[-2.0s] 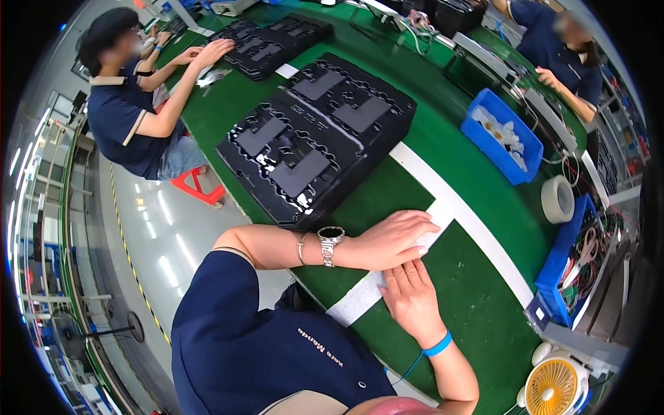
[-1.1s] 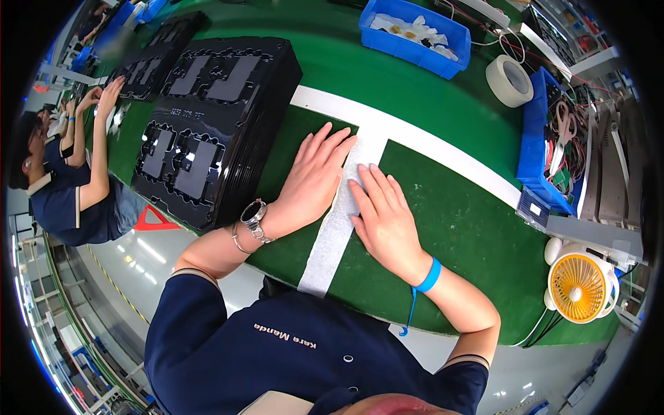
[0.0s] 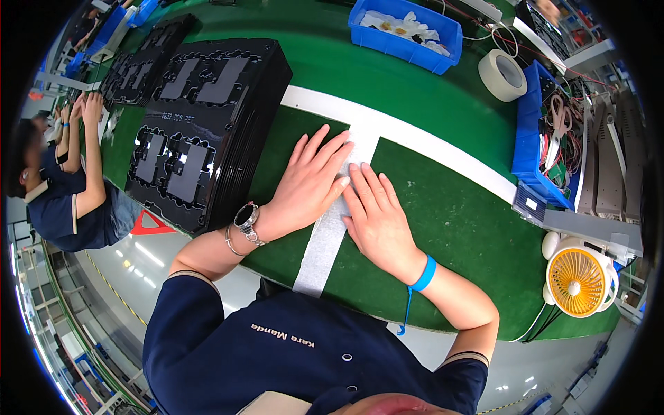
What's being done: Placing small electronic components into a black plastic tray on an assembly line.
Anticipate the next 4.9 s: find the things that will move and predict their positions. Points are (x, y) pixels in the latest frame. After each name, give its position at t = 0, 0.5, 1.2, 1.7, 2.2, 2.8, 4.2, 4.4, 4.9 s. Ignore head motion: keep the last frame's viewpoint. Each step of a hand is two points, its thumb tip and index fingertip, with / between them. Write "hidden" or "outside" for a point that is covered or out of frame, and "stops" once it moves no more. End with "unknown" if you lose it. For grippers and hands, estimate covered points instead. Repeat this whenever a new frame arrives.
left hand: (341, 179)/(348, 144) (352, 191)/(358, 155) (369, 222)/(379, 175) (369, 231)/(381, 171) (370, 227)/(380, 172) stops

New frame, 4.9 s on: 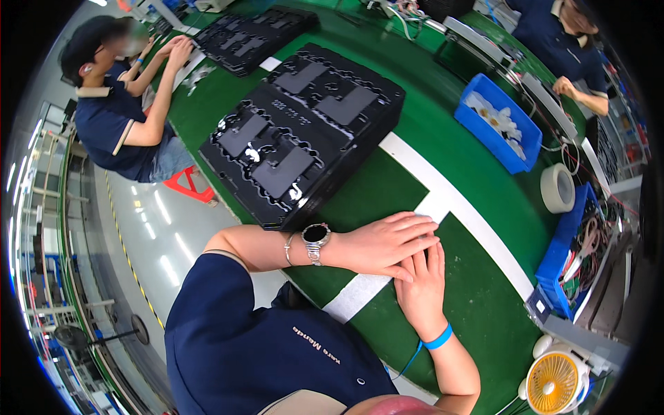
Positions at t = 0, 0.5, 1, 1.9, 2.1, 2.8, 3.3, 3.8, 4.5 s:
left hand: (407, 281)/(433, 238) (405, 269)/(430, 231) (405, 233)/(419, 208) (396, 224)/(418, 204) (396, 224)/(418, 205) (395, 225)/(418, 204) (395, 225)/(420, 197) unknown

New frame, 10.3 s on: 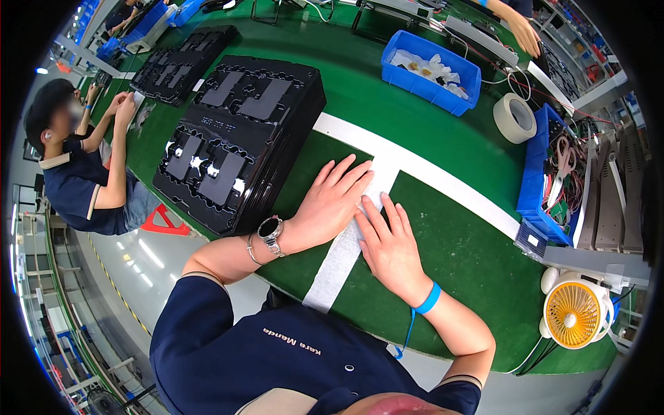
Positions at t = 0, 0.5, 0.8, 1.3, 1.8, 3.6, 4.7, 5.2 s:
black plastic tray: (557, 72) (557, 72) (557, 72) (557, 72) (557, 72) (461, 153) (431, 254) (430, 257)
flat gray L-shaped component: hidden hidden hidden hidden hidden (434, 86) (434, 86) (415, 212)

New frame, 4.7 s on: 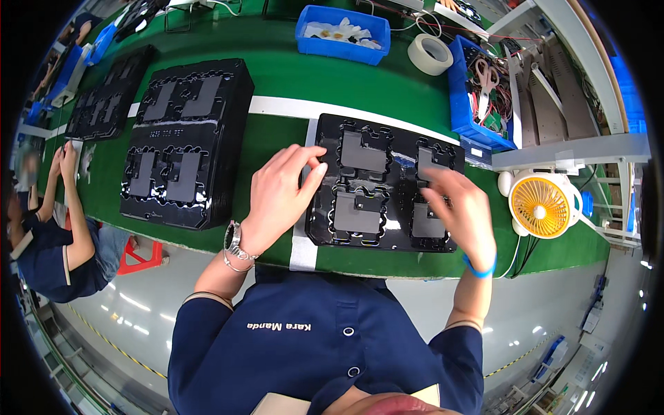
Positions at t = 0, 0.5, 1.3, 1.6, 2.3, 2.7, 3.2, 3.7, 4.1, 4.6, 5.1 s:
flat gray L-shaped component: (362, 155) (358, 152) (348, 162) (349, 167) (351, 169) (348, 164) (347, 165) (347, 165) (350, 167) (348, 161) (364, 156)
left hand: (321, 168)/(321, 153) (355, 143)/(340, 106) (353, 162)/(344, 156) (353, 170)/(341, 158) (354, 174)/(344, 164) (355, 164)/(343, 161) (353, 161)/(343, 161) (348, 161)/(339, 160) (345, 161)/(344, 161) (340, 151)/(341, 144) (351, 146)/(350, 124)
right hand: (427, 193)/(432, 172) (377, 163)/(383, 149) (360, 158)/(361, 154) (362, 161)/(366, 159) (366, 168)/(366, 163) (361, 159)/(364, 159) (356, 161)/(352, 159) (354, 157)/(349, 157) (357, 154)/(351, 159) (384, 146)/(376, 140) (424, 163)/(429, 148)

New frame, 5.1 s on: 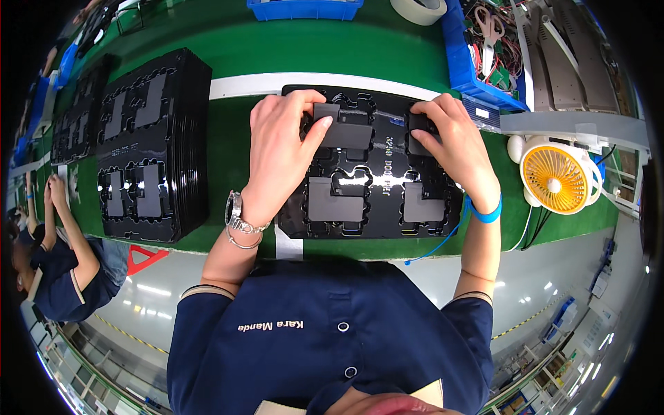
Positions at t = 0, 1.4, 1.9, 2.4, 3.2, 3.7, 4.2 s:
flat gray L-shaped component: (341, 131) (323, 109) stops
flat gray L-shaped component: (421, 136) (321, 142) stops
left hand: (325, 120)/(319, 95) (332, 145)/(312, 125) (334, 149)/(314, 119) (333, 148)/(311, 117) (328, 144)/(311, 119) stops
right hand: (418, 131)/(423, 113) (338, 137)/(342, 134) (339, 139)/(343, 136) (339, 142)/(342, 139) (330, 142)/(332, 138) stops

